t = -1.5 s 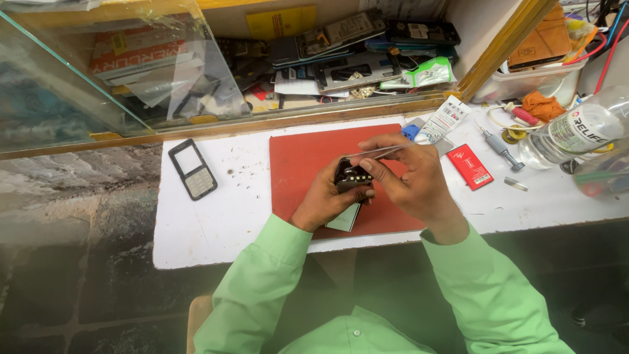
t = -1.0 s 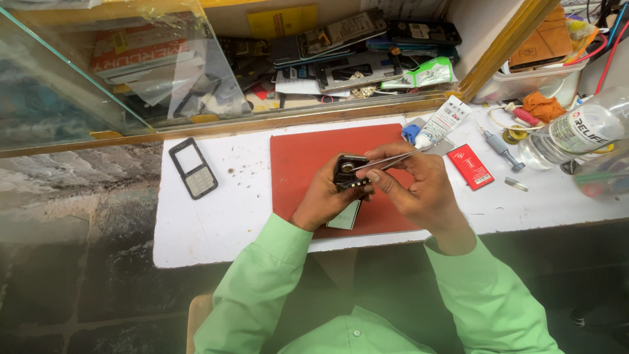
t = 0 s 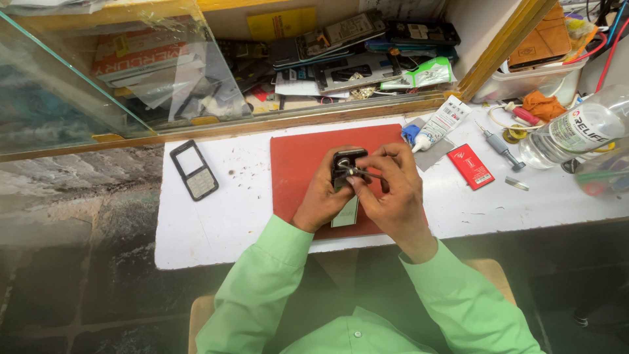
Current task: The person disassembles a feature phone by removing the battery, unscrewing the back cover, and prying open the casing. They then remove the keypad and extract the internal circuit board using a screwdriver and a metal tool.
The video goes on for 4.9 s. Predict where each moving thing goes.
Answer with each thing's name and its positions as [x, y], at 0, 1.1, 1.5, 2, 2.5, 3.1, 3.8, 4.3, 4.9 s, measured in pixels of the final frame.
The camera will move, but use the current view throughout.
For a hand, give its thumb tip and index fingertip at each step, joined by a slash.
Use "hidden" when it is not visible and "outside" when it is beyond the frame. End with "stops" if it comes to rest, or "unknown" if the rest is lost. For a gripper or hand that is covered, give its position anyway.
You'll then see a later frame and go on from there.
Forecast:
black phone back housing: [347, 165] [345, 168] [344, 168] [343, 171] [339, 168] [336, 178] [331, 179] stops
green phone circuit board with screen: [348, 192] [351, 195] [351, 194] [349, 197] [352, 197] [384, 179] [410, 171] [401, 179] [381, 184]
metal tweezers: [371, 176] [363, 213] [367, 217] [369, 219] [375, 216] [436, 183] [468, 153] [458, 160] [448, 167]
left hand: [356, 184]/[357, 152] [367, 190]/[354, 142] [366, 193]/[355, 144] [366, 193]/[354, 144] [364, 191]/[350, 141] [319, 146]/[339, 151] [347, 169]/[340, 156] [372, 191]/[373, 182] [359, 180]/[362, 164]
right hand: [354, 179]/[360, 161] [355, 198]/[364, 189] [357, 201]/[366, 191] [358, 199]/[361, 191] [360, 199]/[364, 190] [407, 168]/[417, 160] [445, 140]/[438, 136] [458, 149]/[422, 143] [409, 172]/[403, 160]

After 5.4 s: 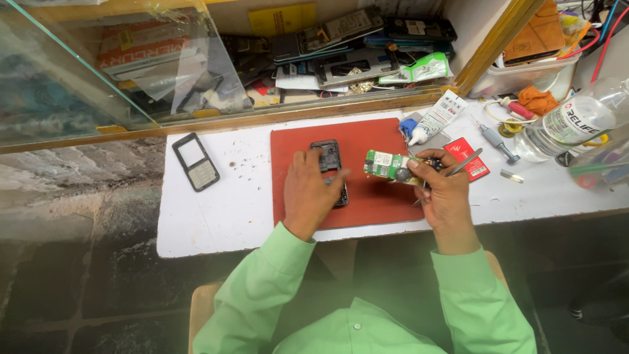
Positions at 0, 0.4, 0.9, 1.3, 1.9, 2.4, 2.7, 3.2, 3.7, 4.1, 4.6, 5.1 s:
black phone back housing: [329, 171] [325, 165] [194, 157] [196, 159] [194, 165] stops
green phone circuit board with screen: [398, 168] [399, 167] [364, 167] [370, 164] [354, 174] [357, 174] [358, 175] [359, 173] [359, 167] [357, 175] stops
metal tweezers: [463, 163] [470, 160] [430, 147] [424, 137] [376, 150] [381, 151] [383, 151] [382, 150] [389, 169] [397, 154] [394, 160] [401, 161]
left hand: [347, 171]/[321, 153] [339, 180]/[313, 150] [215, 163]/[175, 153] [228, 164]/[201, 155] [335, 190]/[326, 165] [336, 189]/[333, 170] [345, 197]/[337, 170] [342, 188]/[333, 169] [340, 187]/[331, 163] [335, 193]/[327, 170] [336, 200]/[327, 173] [331, 200]/[326, 196]
right hand: [414, 164]/[420, 157] [418, 162]/[425, 154] [382, 157]/[390, 148] [382, 153]/[390, 146] [365, 164]/[370, 157] [369, 162]/[371, 156] [372, 162]/[373, 154] [377, 161]/[376, 152] [398, 148]/[373, 162] [383, 172]/[385, 158] [378, 178]/[388, 163] [390, 171]/[392, 164]

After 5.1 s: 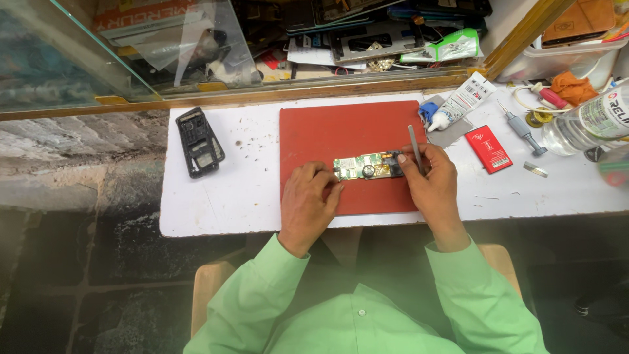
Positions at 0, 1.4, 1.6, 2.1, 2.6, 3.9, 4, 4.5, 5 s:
metal tweezers: [416, 148] [408, 190] [393, 197] [390, 199] [400, 193] [421, 129] stops
left hand: [340, 186]/[334, 182] [339, 185]/[335, 182] [338, 186]/[334, 181] [337, 187]/[334, 181] [335, 186]/[332, 181] [338, 184]/[334, 162] stops
right hand: [403, 158]/[406, 151] [399, 186]/[394, 179] [376, 195]/[377, 185] [372, 193]/[373, 184] [386, 190]/[383, 182] [425, 145]/[435, 142] [424, 144]/[435, 141] [427, 147]/[438, 143] [430, 148]/[439, 143]

